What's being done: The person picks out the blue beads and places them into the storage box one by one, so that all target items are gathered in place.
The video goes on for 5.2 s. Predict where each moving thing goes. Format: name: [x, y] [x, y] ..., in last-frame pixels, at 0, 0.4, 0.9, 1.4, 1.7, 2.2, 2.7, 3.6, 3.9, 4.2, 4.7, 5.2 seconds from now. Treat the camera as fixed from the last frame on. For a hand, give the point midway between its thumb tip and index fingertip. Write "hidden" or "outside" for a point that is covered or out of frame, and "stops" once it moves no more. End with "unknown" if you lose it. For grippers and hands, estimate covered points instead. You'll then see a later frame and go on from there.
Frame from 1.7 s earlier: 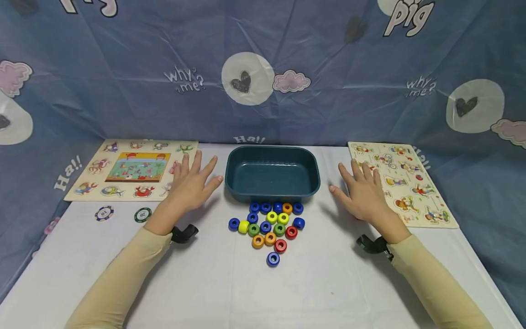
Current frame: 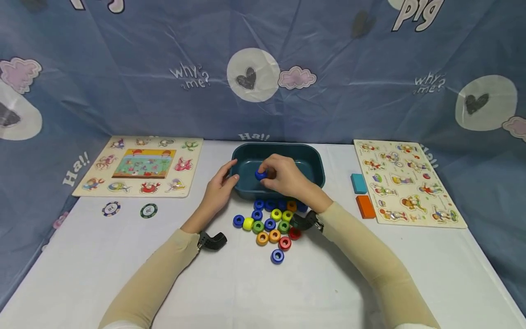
blue bead: [261, 175] [248, 184] stops
blue bead: [238, 221] [238, 221] [238, 221] [238, 222] [238, 222] [245, 177] [263, 181] stops
blue bead: [302, 207] [302, 207] [302, 207] [302, 207] [302, 207] [302, 207] [302, 207] [302, 207] [302, 207] [303, 206] [305, 213] [300, 181]
right hand: [255, 179] [244, 184] [235, 181] [232, 227] [232, 227] [238, 181] [256, 180] [265, 177] [292, 203] [299, 211] [297, 218] [294, 186]

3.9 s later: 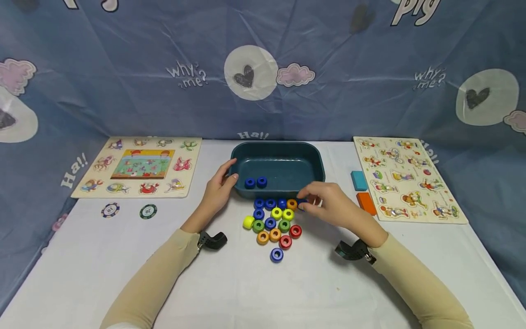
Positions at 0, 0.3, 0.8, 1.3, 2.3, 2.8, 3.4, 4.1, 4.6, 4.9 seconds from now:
blue bead: [302, 203] [303, 204] [305, 212] [299, 179] [272, 181] stops
blue bead: [270, 223] [270, 223] [270, 223] [270, 223] [270, 223] [270, 223] [268, 225] [272, 207] [281, 170] [282, 177]
right hand: [292, 202] [299, 210] [297, 216] [293, 185] [265, 180] [254, 188] [264, 228] [261, 215] [275, 172] [275, 177]

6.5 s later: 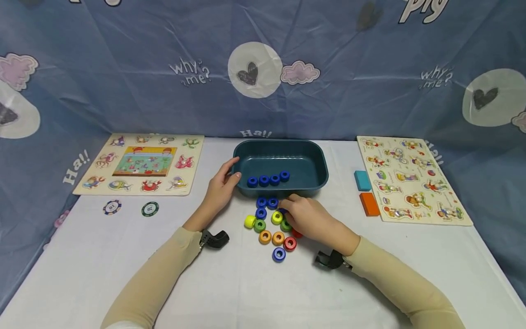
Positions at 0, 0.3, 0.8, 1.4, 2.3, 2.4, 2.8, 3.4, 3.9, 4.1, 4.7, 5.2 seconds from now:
blue bead: [283, 210] [285, 210] [285, 190] [288, 171] [284, 172] stops
blue bead: [261, 213] [261, 213] [261, 213] [261, 213] [261, 213] [261, 213] [261, 215] [261, 216] [267, 179] [274, 155] [269, 172] [268, 173]
right hand: [277, 211] [277, 212] [279, 194] [285, 172] [267, 184] [259, 199] [253, 217] [252, 220] [257, 181] [265, 160] [263, 172] [263, 171]

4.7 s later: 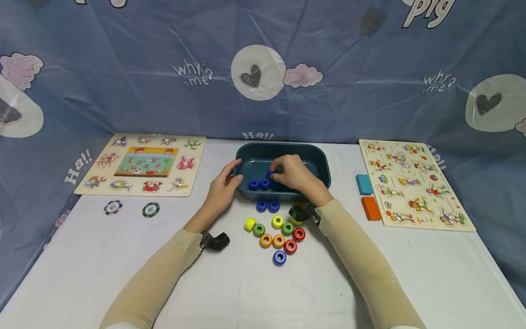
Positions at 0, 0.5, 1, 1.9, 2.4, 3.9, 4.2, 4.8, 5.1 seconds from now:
blue bead: [274, 207] [274, 207] [273, 209] [273, 213] [279, 180] hidden [292, 179] stops
blue bead: [261, 206] [261, 206] [261, 206] [261, 206] [261, 206] [261, 206] [261, 206] [257, 209] [256, 216]
right hand: [265, 174] [265, 174] [256, 203] [266, 217] [271, 185] [259, 197] [255, 210] [253, 213] [251, 218]

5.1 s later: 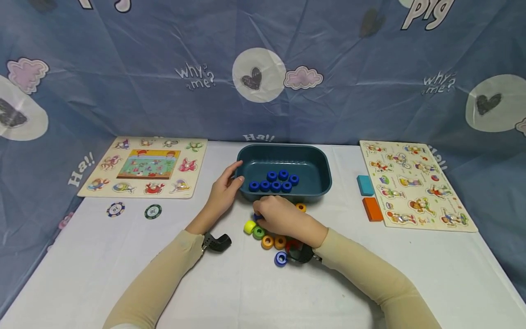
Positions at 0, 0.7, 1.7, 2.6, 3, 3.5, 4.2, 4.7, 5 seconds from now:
blue bead: [257, 217] [261, 201] [292, 170] stops
blue bead: [281, 259] [281, 259] [281, 259] [281, 259] [281, 259] [280, 260] [282, 262] [273, 239] [283, 179]
right hand: [253, 219] [256, 204] [287, 170] [285, 171] [272, 174] [271, 264] [276, 266] [266, 242] [273, 183]

